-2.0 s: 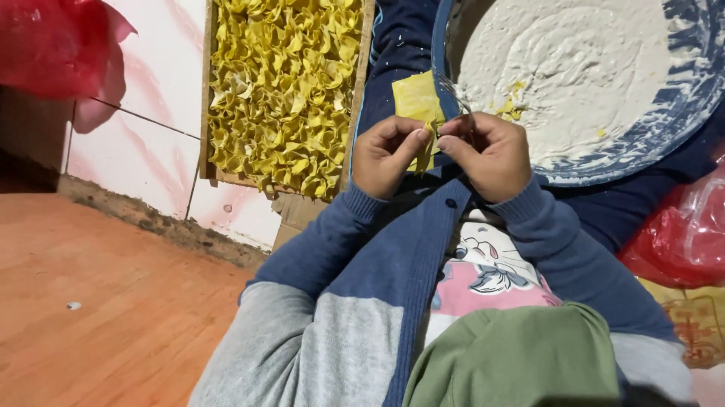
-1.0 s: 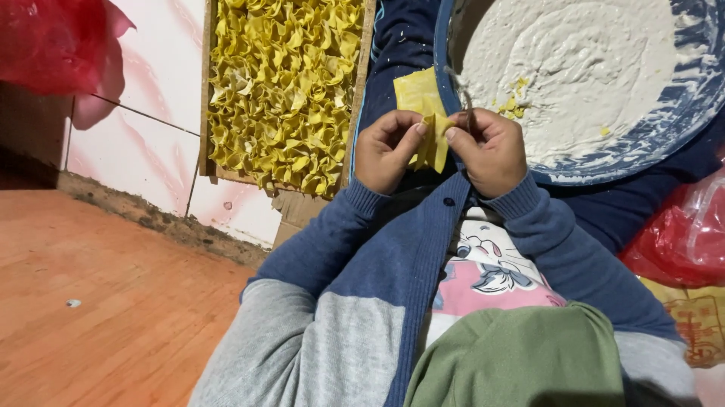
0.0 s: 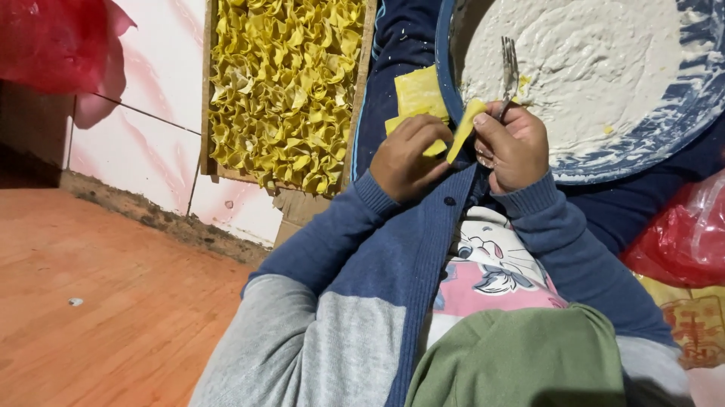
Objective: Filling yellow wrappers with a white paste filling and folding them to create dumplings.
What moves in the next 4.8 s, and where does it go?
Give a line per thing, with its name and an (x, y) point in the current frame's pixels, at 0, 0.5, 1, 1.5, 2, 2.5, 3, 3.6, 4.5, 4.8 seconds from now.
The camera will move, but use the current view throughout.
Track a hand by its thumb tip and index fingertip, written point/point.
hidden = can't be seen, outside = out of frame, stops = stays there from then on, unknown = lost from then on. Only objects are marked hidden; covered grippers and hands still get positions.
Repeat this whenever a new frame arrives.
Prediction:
metal fork: (509, 79) (478, 109) (481, 106) (470, 110) (477, 105) (482, 108) (494, 87) (489, 87) (562, 68) (562, 68)
thin yellow wrapper: (464, 129) (448, 117) (456, 120) (447, 116) (445, 120) (448, 125) (447, 122) (430, 116) (500, 105) (495, 104)
left hand: (454, 159)/(452, 137) (442, 137)/(449, 125) (442, 139)/(456, 128) (441, 138)/(447, 130) (438, 136)/(446, 131) (439, 134)/(444, 131) (428, 127)/(435, 123) (381, 84)/(396, 93) (417, 134)/(418, 119) (409, 134)/(397, 112)
right hand: (480, 113)/(481, 112) (445, 136)/(449, 130) (452, 136)/(454, 136) (447, 136)/(447, 138) (449, 134)/(449, 137) (456, 132)/(456, 134) (460, 123)/(465, 123) (460, 126)/(465, 113) (522, 111)/(526, 97) (520, 112)/(524, 98)

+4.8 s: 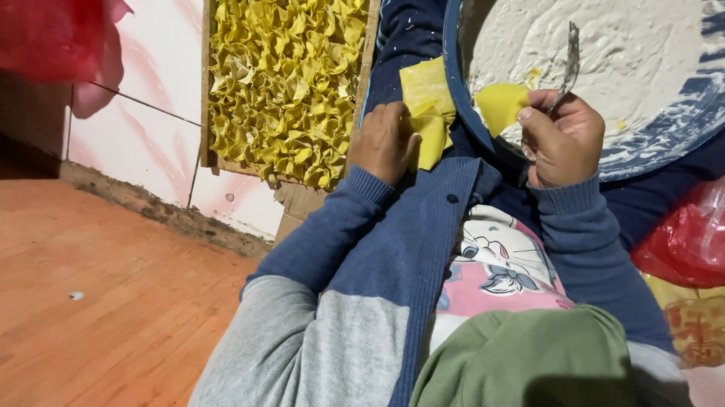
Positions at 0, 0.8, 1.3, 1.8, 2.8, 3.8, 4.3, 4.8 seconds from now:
metal fork: (570, 70) (518, 86) (490, 92) (502, 88) (480, 84) (479, 83) (470, 102) (443, 99)
thin yellow wrapper: (501, 106) (476, 115) (439, 131) hidden hidden hidden hidden hidden
thin bunch of yellow wrappers: hidden hidden hidden hidden (456, 101) (441, 129) (372, 113) (416, 131)
left hand: (413, 135)/(401, 113) (458, 153)/(456, 102) (428, 141)/(434, 128) (410, 77)/(403, 71) (443, 108)/(451, 100) (438, 123)/(435, 117) (361, 108)/(360, 103) (412, 130)/(410, 125)
right hand: (526, 114)/(530, 101) (486, 123)/(493, 109) (469, 127)/(466, 115) (481, 127)/(475, 118) (449, 113)/(451, 109) (448, 116)/(453, 117) (445, 129)/(453, 122) (421, 134)/(425, 129)

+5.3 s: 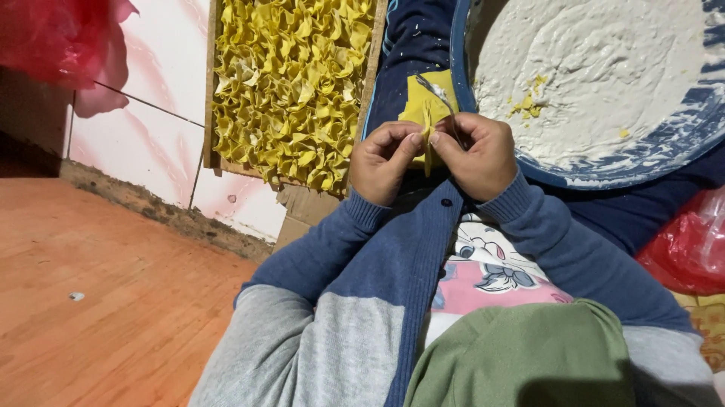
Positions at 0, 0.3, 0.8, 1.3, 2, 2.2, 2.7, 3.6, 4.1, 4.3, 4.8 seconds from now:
metal fork: (445, 104) (446, 104) (456, 102) (442, 102) (444, 100) (445, 100) (454, 107) (437, 111) (462, 100) (476, 99) (442, 105)
thin bunch of yellow wrappers: (427, 138) (427, 135) (384, 118) (418, 139) (428, 134) (426, 134) (378, 120) (426, 143) (404, 131) (402, 131) (426, 138)
left hand: (420, 137)/(420, 134) (421, 138)/(417, 133) (373, 112)/(373, 108) (409, 130)/(408, 128) (421, 136)/(418, 133) (419, 136)/(417, 134) (367, 114)/(367, 114) (423, 140)/(422, 141) (393, 124)/(395, 124) (395, 125)/(395, 125) (421, 139)/(422, 142)
right hand: (433, 135)/(435, 135) (425, 135)/(430, 135) (440, 141)/(446, 136) (433, 137)/(431, 134) (435, 133)/(436, 134) (425, 138)/(432, 134) (450, 137)/(452, 134) (433, 145)/(433, 143) (454, 133)/(451, 129) (463, 129)/(461, 119) (428, 145)/(432, 140)

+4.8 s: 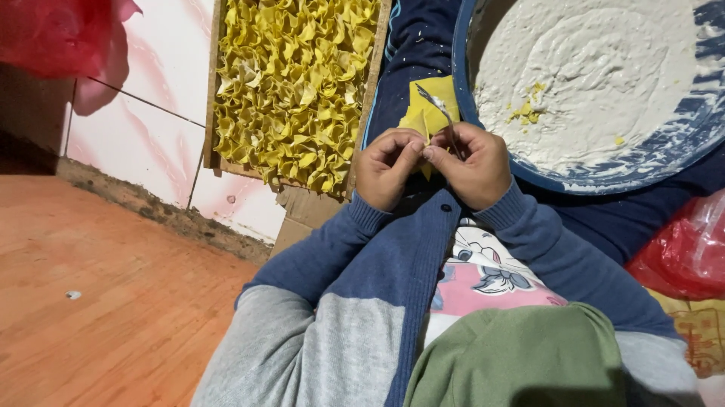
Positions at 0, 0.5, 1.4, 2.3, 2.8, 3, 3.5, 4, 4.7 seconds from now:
metal fork: (443, 111) (445, 109) (472, 109) (484, 112) (483, 113) (483, 108) (541, 80) (580, 95) (579, 96)
stack of square yellow wrappers: (432, 92) (432, 92) (432, 92) (426, 94) (416, 70) (430, 70) (501, 125) (531, 128) (529, 128)
loose bunch of yellow wrappers: (421, 124) (421, 124) (421, 124) (421, 124) (421, 124) (421, 124) (421, 124) (457, 128) (445, 136)
thin bunch of yellow wrappers: (427, 142) (428, 140) (442, 142) hidden hidden hidden hidden hidden hidden
left hand: (422, 143)/(423, 147) (428, 147)/(422, 144) (438, 157)/(434, 153) (414, 99)/(406, 87) (406, 67)/(402, 58) (414, 63)/(408, 53) (440, 106)/(443, 92) (449, 117)/(451, 110) (429, 146)/(415, 103)
right hand: (429, 150)/(433, 145) (434, 144)/(432, 142) (465, 142)/(460, 135) (469, 141)/(464, 134) (469, 144)/(464, 137) (476, 135)/(476, 122) (513, 122)/(517, 119) (546, 123)/(547, 128) (545, 124)/(546, 126)

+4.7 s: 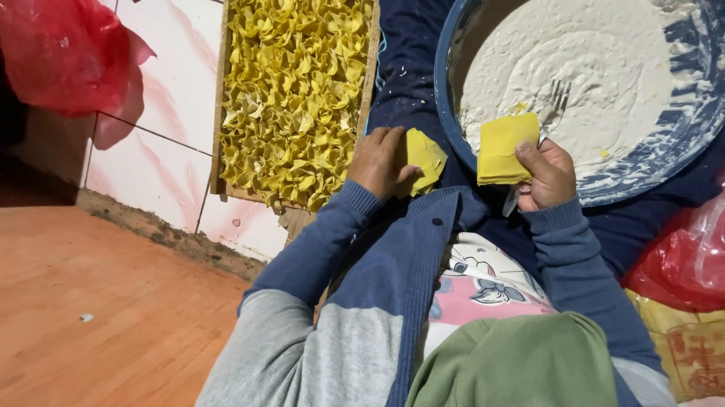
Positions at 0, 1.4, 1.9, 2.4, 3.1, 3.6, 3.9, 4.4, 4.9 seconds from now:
metal fork: (552, 119) (459, 118) (432, 140) (452, 131) (500, 103) (488, 114) (494, 119) (521, 119) (527, 126)
stack of square yellow wrappers: (506, 149) (432, 146) (415, 152) (419, 158) (387, 155) (415, 180) (421, 167) (386, 174) (386, 174)
loose bunch of yellow wrappers: (420, 161) (405, 124) stops
crumpled yellow wrapper piece: hidden hidden hidden hidden (469, 139) (464, 147) (465, 148) (488, 125) (489, 136)
left hand: (416, 168)/(401, 129) (406, 121)/(430, 108) (371, 120)/(419, 106) (401, 125)/(428, 115) (361, 128)/(396, 118) (423, 184)/(417, 183) (431, 160)/(437, 139) (486, 131)/(481, 118) (493, 141)/(490, 128)
right hand: (522, 145)/(524, 147) (434, 150)/(439, 139) (419, 173)/(425, 157) (437, 155)/(442, 151) (472, 131)/(482, 129) (467, 144)/(474, 139) (467, 150)/(476, 141) (486, 146)/(501, 136) (488, 158)/(505, 140)

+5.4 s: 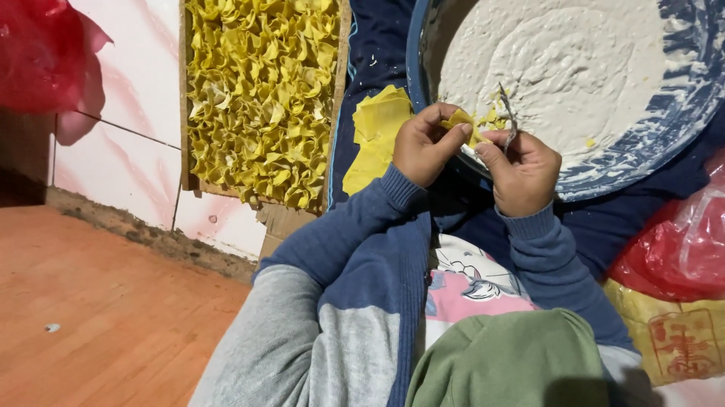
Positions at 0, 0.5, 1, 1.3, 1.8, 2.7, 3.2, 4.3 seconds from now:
metal fork: (510, 118) (515, 116) (522, 114) (527, 113) (512, 113) (518, 100) (513, 111) (540, 100)
crumpled yellow wrapper piece: (464, 125) (464, 130) (463, 130) (466, 130) (480, 130) (486, 120) (491, 124) (508, 123)
left hand: (466, 128)/(464, 118) (473, 134)/(471, 124) (472, 132)/(469, 123) (470, 126)/(470, 119) (475, 130)/(485, 116) (480, 120)/(477, 111) (486, 109)/(481, 108) (491, 111)/(493, 104)
right hand: (477, 144)/(487, 136) (478, 143)/(487, 138) (484, 144)/(494, 138) (488, 141)/(498, 137) (481, 139)/(492, 126) (484, 133)/(502, 121) (481, 134)/(491, 135) (522, 123)/(516, 120)

